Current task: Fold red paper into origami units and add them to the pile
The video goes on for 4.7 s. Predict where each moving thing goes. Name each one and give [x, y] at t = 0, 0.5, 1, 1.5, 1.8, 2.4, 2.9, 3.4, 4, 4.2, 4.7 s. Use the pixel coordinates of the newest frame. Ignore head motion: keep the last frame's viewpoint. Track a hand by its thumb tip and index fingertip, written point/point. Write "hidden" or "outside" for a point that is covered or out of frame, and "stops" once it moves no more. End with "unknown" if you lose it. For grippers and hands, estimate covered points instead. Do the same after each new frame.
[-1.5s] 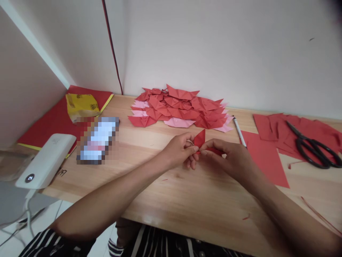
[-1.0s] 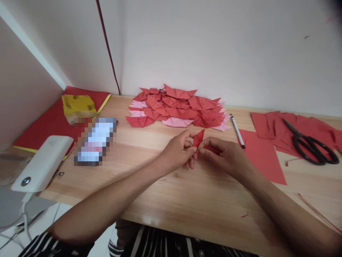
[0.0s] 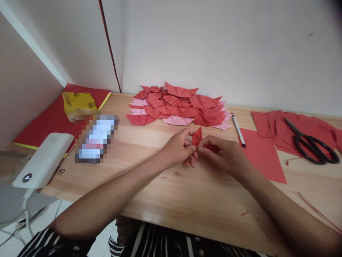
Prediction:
left hand: [196, 148]/[198, 137] [198, 148]/[199, 139] [205, 152]/[202, 140] [200, 152]/[205, 139] [198, 152]/[205, 139] [197, 153]/[202, 140] [197, 155]/[204, 142] [201, 156]/[205, 144] [198, 158]/[204, 144] [200, 153]/[203, 140] [209, 147]/[202, 137]
right hand: [201, 148]/[201, 152] [200, 149]/[201, 153] [202, 148]/[204, 152] [203, 147]/[206, 151] [203, 146]/[205, 150] [203, 152]/[203, 153] [201, 153]/[203, 155] [203, 154]/[204, 156] [204, 154]/[205, 155] [205, 149]/[205, 146] [208, 144]/[209, 141]

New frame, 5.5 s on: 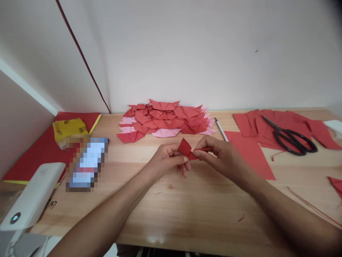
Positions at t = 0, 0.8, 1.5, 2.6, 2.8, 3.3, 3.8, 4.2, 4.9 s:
red folded origami unit: [190, 151] [188, 150] [191, 152] [187, 159] [191, 152] [190, 149] [192, 150] [195, 153] [195, 150]
left hand: [190, 159]/[190, 159] [190, 154]/[186, 160] [184, 154]/[191, 153] [183, 156]/[192, 152] [185, 156]/[189, 158] [192, 156]/[188, 161] [196, 160]/[190, 163] [199, 165]/[192, 168] [189, 162]/[186, 169]
right hand: [195, 152]/[198, 156] [194, 147]/[198, 155] [193, 153]/[195, 152] [196, 157]/[196, 162] [194, 155]/[194, 159] [191, 153]/[194, 155] [192, 154]/[194, 160] [192, 163]/[191, 168] [188, 157]/[193, 161]

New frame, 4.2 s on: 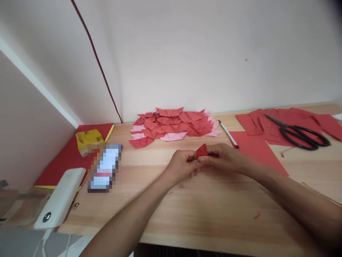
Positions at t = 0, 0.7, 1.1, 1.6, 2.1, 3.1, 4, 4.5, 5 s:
left hand: [207, 162]/[201, 166] [198, 161]/[196, 167] [200, 160]/[194, 167] [199, 159]/[196, 166] [199, 160]/[195, 165] [198, 159]/[194, 165] [196, 153]/[189, 160] [199, 161]/[196, 167] [198, 163]/[194, 169]
right hand: [200, 160]/[200, 166] [196, 156]/[201, 161] [195, 153]/[207, 165] [196, 154]/[209, 163] [195, 152]/[209, 163] [196, 154]/[209, 164] [203, 140]/[203, 157] [195, 156]/[199, 162] [196, 156]/[208, 164]

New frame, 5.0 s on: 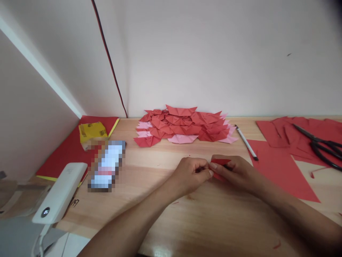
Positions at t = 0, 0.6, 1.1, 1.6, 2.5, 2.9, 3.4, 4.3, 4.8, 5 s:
red folded origami unit: [220, 163] [218, 162] [217, 158] [219, 159] [219, 159] [215, 157] [221, 163] [214, 159] [210, 149] [215, 153]
left hand: [212, 174]/[206, 180] [212, 172]/[206, 177] [210, 169]/[205, 175] [209, 171]/[205, 177] [211, 171]/[205, 176] [209, 170]/[204, 175] [213, 174]/[206, 179] [212, 166]/[204, 173] [211, 161]/[207, 155] [207, 157]/[204, 151]
right hand: [209, 166]/[223, 176] [208, 168]/[222, 176] [207, 165]/[217, 173] [208, 163]/[219, 173] [208, 163]/[222, 174] [208, 164]/[216, 174] [209, 162]/[224, 173] [216, 156]/[224, 174] [213, 157]/[210, 157] [217, 156]/[213, 156]

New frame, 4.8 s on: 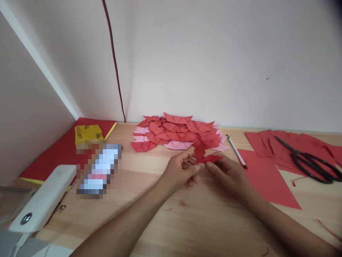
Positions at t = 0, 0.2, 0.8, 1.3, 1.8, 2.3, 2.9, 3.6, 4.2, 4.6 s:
red folded origami unit: [204, 156] [209, 159] [204, 168] [196, 160] [198, 164] [202, 160] [202, 160] [202, 163] stops
left hand: [204, 166]/[201, 161] [201, 162]/[198, 157] [201, 164]/[199, 159] [194, 157]/[191, 152] [196, 160]/[192, 154] [201, 166]/[195, 151] [197, 165]/[201, 161] [200, 168]/[203, 163] [197, 168]/[204, 164] [195, 167]/[204, 165]
right hand: [207, 163]/[204, 163] [210, 162]/[206, 163] [218, 164]/[206, 158] [216, 165]/[214, 158] [204, 173]/[202, 163] [207, 166]/[204, 158] [209, 166]/[206, 157] [208, 167]/[205, 160] [208, 166]/[206, 164] [209, 166]/[206, 166]

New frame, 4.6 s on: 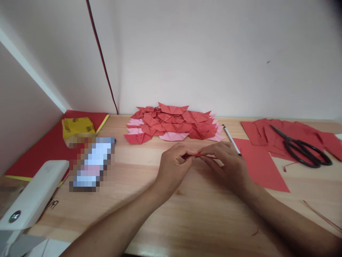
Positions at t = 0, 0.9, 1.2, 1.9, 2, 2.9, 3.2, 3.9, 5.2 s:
red folded origami unit: [198, 154] [197, 154] [198, 154] [198, 156] [198, 156] [197, 155] [197, 155] [197, 154] [211, 153]
left hand: [190, 158]/[199, 156] [190, 159]/[199, 160] [190, 158]/[199, 157] [191, 159]/[198, 160] [190, 158]/[197, 159] [193, 159]/[198, 160] [192, 160]/[197, 161] [194, 159]/[197, 159] [198, 158]/[204, 154]

